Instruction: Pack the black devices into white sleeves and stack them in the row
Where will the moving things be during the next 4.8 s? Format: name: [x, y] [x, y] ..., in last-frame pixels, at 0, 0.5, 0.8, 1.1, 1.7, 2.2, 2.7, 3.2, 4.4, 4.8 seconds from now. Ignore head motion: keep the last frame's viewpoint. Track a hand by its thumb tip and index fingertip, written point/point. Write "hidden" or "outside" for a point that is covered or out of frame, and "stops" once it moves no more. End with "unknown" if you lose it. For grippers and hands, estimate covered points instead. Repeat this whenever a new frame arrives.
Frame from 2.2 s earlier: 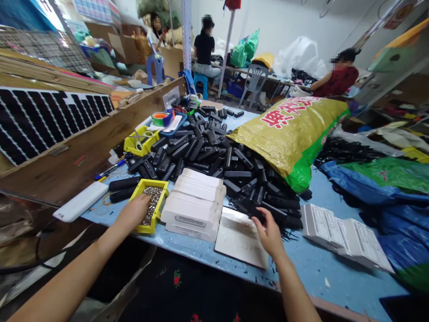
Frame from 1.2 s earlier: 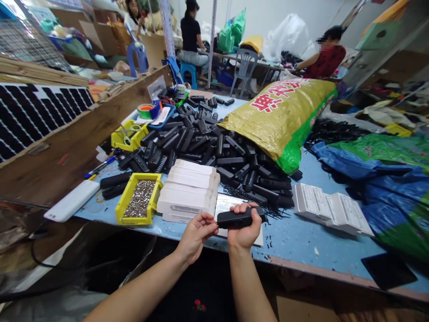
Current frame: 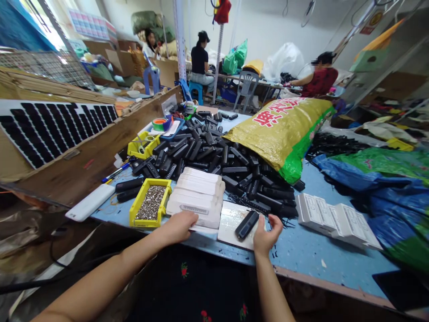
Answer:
black device: [247, 224] [247, 224] [247, 224] [247, 224] [245, 230] [212, 231] hidden hidden hidden hidden
white cardboard sleeve: [199, 223] [201, 240] [212, 240] [210, 238] [206, 224] [211, 230] [214, 227] [213, 219] hidden hidden
black device: hidden hidden hidden hidden hidden hidden hidden hidden [261, 187] [245, 225]
left hand: [193, 229]/[198, 226] [204, 264]/[205, 216] [219, 256]/[219, 218] [219, 250]/[215, 206] [198, 217]/[203, 215] [212, 239]/[213, 216] [215, 234]/[214, 211] [215, 232]/[210, 201] [154, 200]/[153, 202] [217, 228]/[217, 227]
right hand: [262, 218]/[266, 216] [214, 249]/[216, 250] [223, 234]/[216, 219] [218, 236]/[212, 222] [242, 232]/[255, 226] [255, 210]/[252, 213] [221, 222]/[219, 218] [216, 221]/[212, 214] [254, 188]/[264, 182] [249, 218]/[250, 213]

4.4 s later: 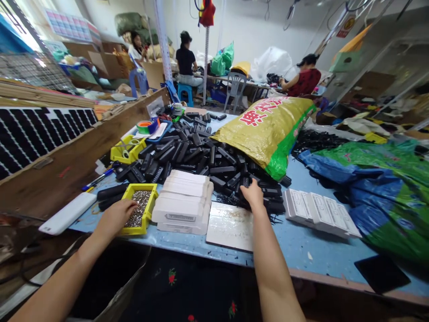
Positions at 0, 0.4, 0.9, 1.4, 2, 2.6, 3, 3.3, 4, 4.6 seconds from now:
black device: [247, 185] [229, 225] [226, 227] [226, 229] [237, 228] [235, 226] [235, 226] [235, 226] [235, 232] [239, 233]
white cardboard sleeve: [180, 217] [180, 217] [180, 217] [180, 217] [180, 217] [182, 225] [187, 247] [192, 251] [179, 254] [203, 241]
left hand: [136, 206]/[136, 208] [202, 230]/[203, 229] [205, 233]/[196, 230] [205, 239]/[205, 230] [200, 237]/[201, 225] [183, 231]/[187, 230] [189, 270]/[193, 227] [204, 265]/[208, 232] [192, 237]/[190, 212] [195, 235]/[201, 233]
right hand: [240, 187]/[250, 180] [232, 218]/[234, 212] [238, 216]/[235, 219] [236, 217]/[234, 221] [243, 220]/[243, 223] [237, 217]/[244, 211] [197, 256]/[198, 257] [211, 234]/[205, 222] [237, 234]/[224, 222] [246, 240]/[246, 223]

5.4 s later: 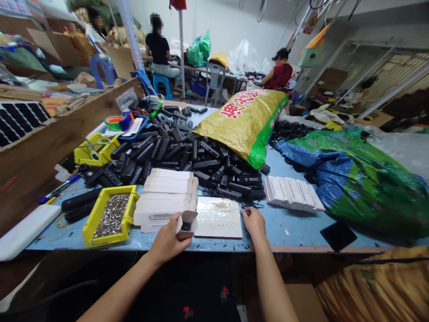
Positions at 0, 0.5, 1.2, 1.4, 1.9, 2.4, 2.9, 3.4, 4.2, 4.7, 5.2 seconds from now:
white cardboard sleeve: [185, 226] [187, 228] [182, 225] [183, 222] [273, 187] stops
black device: hidden hidden hidden hidden hidden [252, 211] [213, 219] [214, 229] [222, 213] [222, 213] [224, 218]
white cardboard sleeve: [160, 216] [160, 216] [160, 216] [160, 216] [160, 216] [160, 216] [160, 216] [169, 217] [166, 240] [173, 240] [169, 236]
left hand: [189, 235]/[184, 214] [190, 240]/[189, 209] [188, 234]/[182, 204] [189, 225]/[178, 202] [115, 219]/[119, 219] [145, 218]/[145, 214] [194, 226]/[185, 222] [175, 231]/[175, 216] [175, 261]/[177, 220] [193, 244]/[180, 204] [161, 216]/[163, 206]
right hand: [242, 208]/[242, 211] [215, 219]/[208, 222] [188, 220]/[183, 213] [177, 244]/[188, 209] [267, 184]/[272, 177] [251, 207]/[247, 206] [223, 208]/[220, 210] [208, 222]/[212, 224] [182, 242]/[183, 243] [187, 233]/[180, 224] [230, 221]/[218, 217]

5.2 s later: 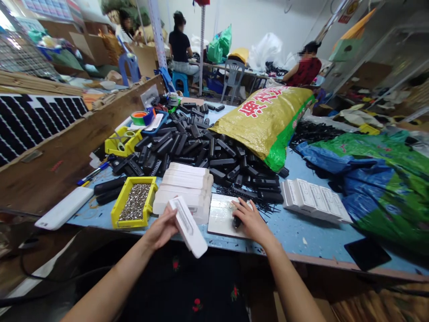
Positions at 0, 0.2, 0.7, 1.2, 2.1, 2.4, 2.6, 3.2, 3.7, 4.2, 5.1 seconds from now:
black device: [239, 217] [233, 214] [212, 215] [205, 211] hidden hidden hidden hidden hidden hidden hidden
white cardboard sleeve: [188, 227] [187, 215] [205, 225] [199, 220] [199, 216] [265, 191] [295, 190] stops
black device: hidden hidden hidden hidden hidden hidden hidden [251, 203] [233, 216] [226, 216] [240, 216]
white cardboard sleeve: [188, 208] [188, 208] [188, 208] [188, 208] [188, 208] [188, 208] [188, 208] [188, 208] [188, 208] [188, 208] [190, 231]
left hand: [179, 207]/[180, 198] [177, 207]/[182, 205] [202, 236]/[202, 210] [201, 229]/[198, 206] [205, 218]/[194, 194] [164, 203]/[155, 188] [140, 203]/[142, 198] [161, 208]/[161, 205] [209, 224]/[204, 218] [212, 228]/[202, 226] [200, 224]/[205, 219]
right hand: [244, 220]/[232, 215] [237, 215]/[243, 200] [251, 211]/[249, 211] [227, 209]/[235, 200] [194, 230]/[198, 206] [257, 201]/[268, 186] [292, 191]/[300, 185] [251, 202]/[252, 193] [245, 205]/[244, 205] [233, 203]/[237, 203] [206, 220]/[206, 207]

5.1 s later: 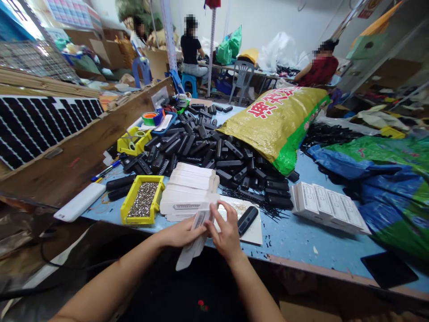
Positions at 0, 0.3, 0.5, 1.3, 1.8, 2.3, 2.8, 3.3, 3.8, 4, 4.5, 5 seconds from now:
black device: [246, 220] [246, 220] [246, 220] [247, 221] [229, 228] [209, 220] hidden hidden hidden hidden hidden hidden
white cardboard sleeve: [196, 233] [194, 227] [204, 224] [195, 228] [209, 225] [208, 219] [209, 216] [214, 227] [320, 217] [361, 213] stops
left hand: [205, 225]/[211, 221] [197, 244]/[196, 209] [200, 240]/[206, 227] [188, 209]/[188, 197] [210, 239]/[205, 213] [211, 230]/[208, 209] [212, 226]/[209, 201] [211, 217]/[203, 196] [151, 198]/[151, 198] [151, 196]/[149, 202] [168, 208]/[167, 205] [165, 212]/[163, 208]
right hand: [211, 222]/[212, 208] [206, 234]/[206, 234] [215, 220]/[210, 214] [248, 231]/[239, 222] [226, 232]/[233, 212] [259, 215]/[258, 211] [213, 216]/[208, 206] [209, 243]/[223, 209] unknown

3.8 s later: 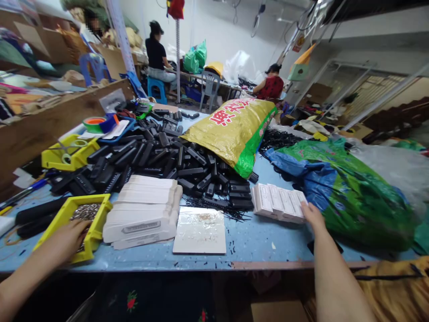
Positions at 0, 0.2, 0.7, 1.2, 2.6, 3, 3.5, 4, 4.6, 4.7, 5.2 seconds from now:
white cardboard sleeve: [270, 216] [299, 207] stops
black device: hidden hidden hidden hidden [188, 235] [185, 232] [188, 235] [207, 246] [188, 231] stops
white cardboard sleeve: [141, 226] [141, 226] [141, 226] [141, 226] [141, 226] [141, 226] [141, 226] [143, 229] [137, 259] [132, 275] [131, 267]
left hand: [88, 227]/[90, 226] [88, 223]/[86, 231] [104, 238]/[107, 232] [100, 244]/[103, 238] [156, 243]/[152, 237] [167, 247]/[155, 243] [168, 247]/[155, 244] [164, 248]/[160, 234] [146, 256]/[156, 256] [146, 268]/[158, 252] [137, 284]/[153, 240]

